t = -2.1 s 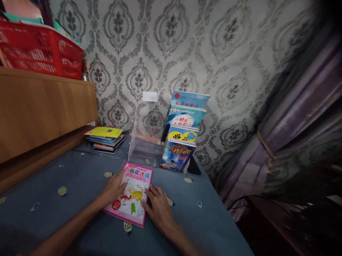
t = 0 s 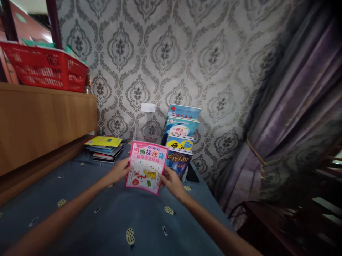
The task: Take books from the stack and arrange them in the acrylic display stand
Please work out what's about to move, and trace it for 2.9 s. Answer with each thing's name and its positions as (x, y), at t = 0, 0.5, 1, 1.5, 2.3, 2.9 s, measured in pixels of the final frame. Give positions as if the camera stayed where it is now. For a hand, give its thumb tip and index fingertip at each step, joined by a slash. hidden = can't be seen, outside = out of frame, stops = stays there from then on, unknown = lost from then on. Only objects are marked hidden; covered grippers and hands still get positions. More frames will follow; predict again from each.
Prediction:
pink picture puzzle book: (146, 168) (152, 105) (151, 113) (152, 118) stops
left hand: (133, 167)/(135, 164) (138, 111)/(139, 107) (140, 118)/(141, 114) (142, 121)/(142, 120) stops
right hand: (157, 174)/(155, 171) (165, 113)/(161, 112) (163, 118)/(160, 118) (163, 104)/(161, 102) unknown

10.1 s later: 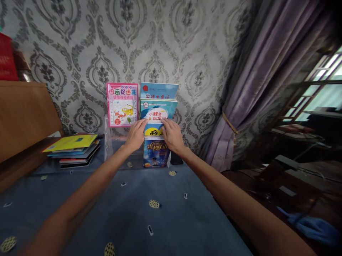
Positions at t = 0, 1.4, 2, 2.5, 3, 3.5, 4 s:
yellow math workbook: (71, 143) (68, 142) (62, 165) (66, 204) (129, 209) (135, 208) (132, 206)
left hand: (142, 130)/(150, 120) (85, 149)/(85, 143) (69, 182)/(79, 175) (79, 226)/(92, 210) (148, 242)/(149, 219) (116, 190)/(118, 180) (102, 205)/(109, 200)
right hand: (163, 127)/(161, 121) (140, 193)/(131, 182) (134, 196)/(130, 189) (132, 195)/(127, 191) (137, 197)/(131, 192) (133, 202)/(128, 194) (130, 203)/(123, 197)

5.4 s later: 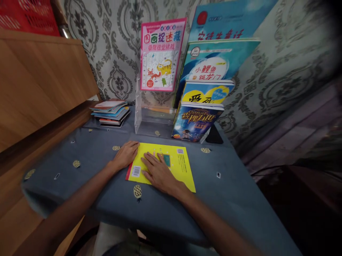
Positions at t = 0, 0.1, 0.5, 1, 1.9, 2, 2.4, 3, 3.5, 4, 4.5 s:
left hand: (137, 148)/(141, 146) (137, 148)/(142, 146) (137, 148)/(142, 146) (137, 148)/(141, 146) (187, 207)/(198, 203) (188, 206)/(199, 201) (191, 196)/(199, 190) (185, 161)/(189, 156) (176, 154)/(187, 153) (172, 151)/(184, 144) (171, 156)/(185, 146)
right hand: (142, 170)/(139, 159) (141, 166)/(139, 156) (137, 156)/(138, 145) (165, 158)/(168, 147) (181, 153)/(176, 147) (182, 153)/(177, 146) (182, 152)/(177, 146) (190, 146)/(183, 140) (182, 191)/(174, 174) (178, 159)/(175, 149) (178, 157)/(175, 147)

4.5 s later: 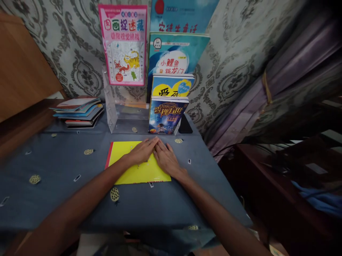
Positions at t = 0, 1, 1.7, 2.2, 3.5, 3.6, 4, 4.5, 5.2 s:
yellow math workbook: (137, 161) (139, 162) (138, 162) (135, 163) (137, 161) (136, 161) (138, 163) (135, 163) (124, 168)
left hand: (148, 151)/(160, 139) (134, 155)/(130, 141) (124, 196)/(123, 175) (120, 200)/(121, 191) (122, 153)/(118, 143) (122, 153)/(118, 143) (123, 157)/(125, 153) (136, 185)/(139, 174) (105, 162)/(104, 164)
right hand: (154, 151)/(152, 141) (154, 151)/(152, 143) (155, 151)/(153, 144) (99, 194)/(94, 186) (134, 150)/(135, 141) (144, 151)/(145, 142) (148, 156)/(151, 146) (150, 154)/(151, 146) (153, 152)/(147, 144)

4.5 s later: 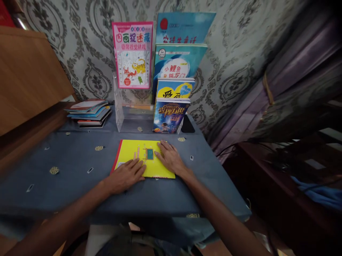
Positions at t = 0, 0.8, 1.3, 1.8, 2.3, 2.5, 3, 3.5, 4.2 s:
yellow math workbook: (142, 158) (133, 161) (128, 166) stops
left hand: (144, 177)/(146, 168) (116, 156)/(115, 158) (107, 156)/(109, 154) (119, 148)/(121, 144) (135, 145)/(139, 139) (134, 144)/(141, 139) (133, 145)/(138, 132) (138, 145)/(142, 139) (139, 146)/(145, 139)
right hand: (155, 151)/(156, 144) (159, 147)/(153, 141) (147, 156)/(144, 149) (143, 158)/(139, 154) (143, 158)/(139, 154) (140, 159)/(135, 153) (139, 147)/(139, 139) (140, 149)/(140, 140) (147, 179)/(141, 162)

